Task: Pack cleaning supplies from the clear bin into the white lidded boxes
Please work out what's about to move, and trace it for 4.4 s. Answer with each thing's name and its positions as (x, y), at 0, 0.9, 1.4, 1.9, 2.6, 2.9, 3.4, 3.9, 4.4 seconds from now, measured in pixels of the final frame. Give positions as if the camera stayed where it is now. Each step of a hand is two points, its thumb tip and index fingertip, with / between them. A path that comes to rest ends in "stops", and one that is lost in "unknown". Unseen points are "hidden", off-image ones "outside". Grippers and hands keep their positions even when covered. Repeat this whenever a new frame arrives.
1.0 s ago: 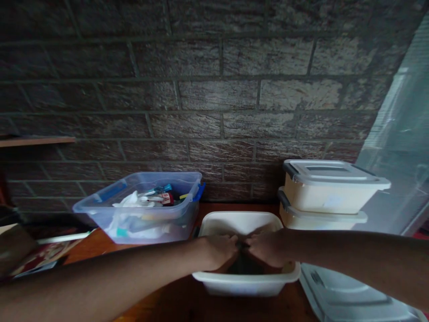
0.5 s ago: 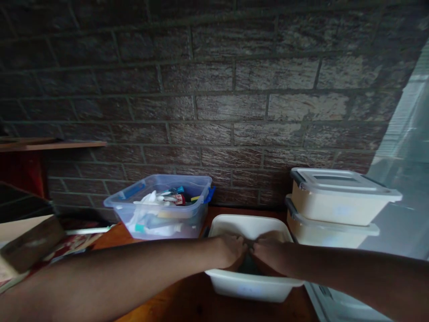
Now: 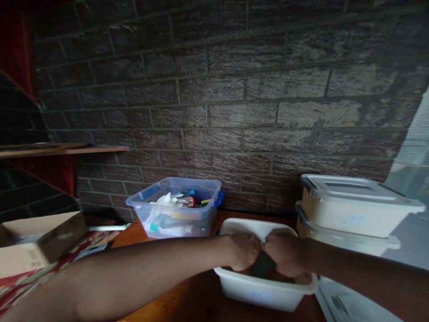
green scouring cloth: (262, 265) (259, 256) stops
left hand: (250, 270)/(255, 263) (231, 256)/(242, 240) unknown

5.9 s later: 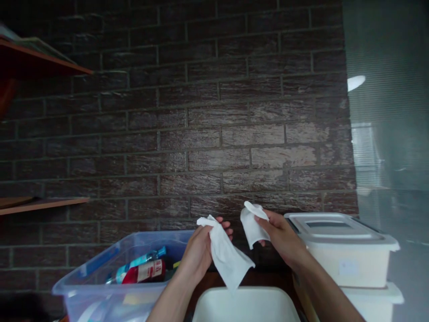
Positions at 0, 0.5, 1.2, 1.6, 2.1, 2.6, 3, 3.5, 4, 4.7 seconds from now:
white fabric glove: (227, 253) (217, 266) (226, 291) (223, 285) (224, 284) (235, 270) (214, 271) (194, 259) (223, 298) (229, 271)
white fabric glove: (253, 224) (265, 253) (260, 283) (261, 282) (248, 254) (243, 261) (234, 246) (223, 239) (243, 259) (264, 262)
left hand: (218, 225)/(222, 219) (217, 229)/(220, 225) (252, 260)/(248, 276) (243, 251)/(240, 255) (241, 247)/(239, 253) (255, 270)/(248, 257) (222, 233)/(222, 236) (197, 217)/(195, 224) (242, 246)/(243, 249) (224, 233)/(229, 238)
right hand: (255, 215)/(249, 221) (258, 238)/(255, 241) (254, 248)/(252, 245) (248, 248)/(246, 255) (238, 258)/(231, 239) (249, 272)/(238, 262) (240, 258)/(240, 267) (246, 256)/(249, 267) (234, 285)/(231, 268) (240, 250)/(249, 265)

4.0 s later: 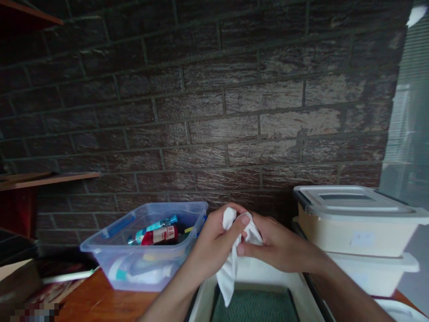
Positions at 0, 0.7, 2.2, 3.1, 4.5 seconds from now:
white fabric glove: (228, 264) (234, 239) (264, 251) (227, 245) (216, 222)
white fabric glove: (249, 229) (271, 233) (281, 227) (285, 261) (285, 285)
left hand: (248, 217)/(249, 219) (229, 204)/(234, 209) (256, 232)/(252, 231) (232, 211)/(221, 212) (180, 192)/(195, 197)
right hand: (240, 253)/(236, 236) (246, 221)/(255, 234) (256, 217)/(263, 226) (251, 230)/(270, 233) (237, 242)/(246, 253)

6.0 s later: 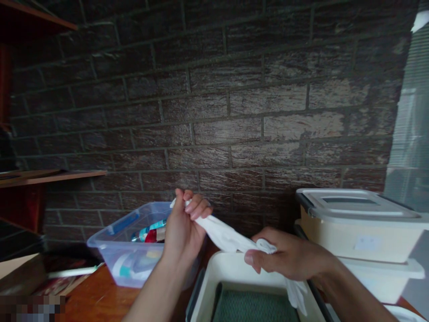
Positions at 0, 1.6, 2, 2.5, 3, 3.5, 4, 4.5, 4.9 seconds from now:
white fabric glove: (221, 232) (241, 238) (243, 243) (246, 258) (250, 259) (248, 244) (251, 250) (253, 243) (258, 261)
white fabric glove: (292, 284) (284, 233) (271, 245) (258, 258) (261, 257) (256, 241) (258, 248) (258, 240) (264, 258)
left hand: (179, 189)/(183, 201) (231, 200)/(238, 208) (239, 207)/(243, 216) (247, 212)/(251, 223) (264, 227)/(273, 238) (247, 213)/(257, 218) (253, 218)/(260, 221) (249, 219)/(254, 217) (255, 229)/(251, 233)
right hand: (247, 260)/(259, 275) (277, 203)/(266, 201) (266, 208)/(258, 220) (255, 229)/(256, 233) (256, 226)/(259, 230) (262, 219)/(270, 227) (265, 209)/(267, 218) (257, 228)/(254, 233) (252, 248)/(249, 248)

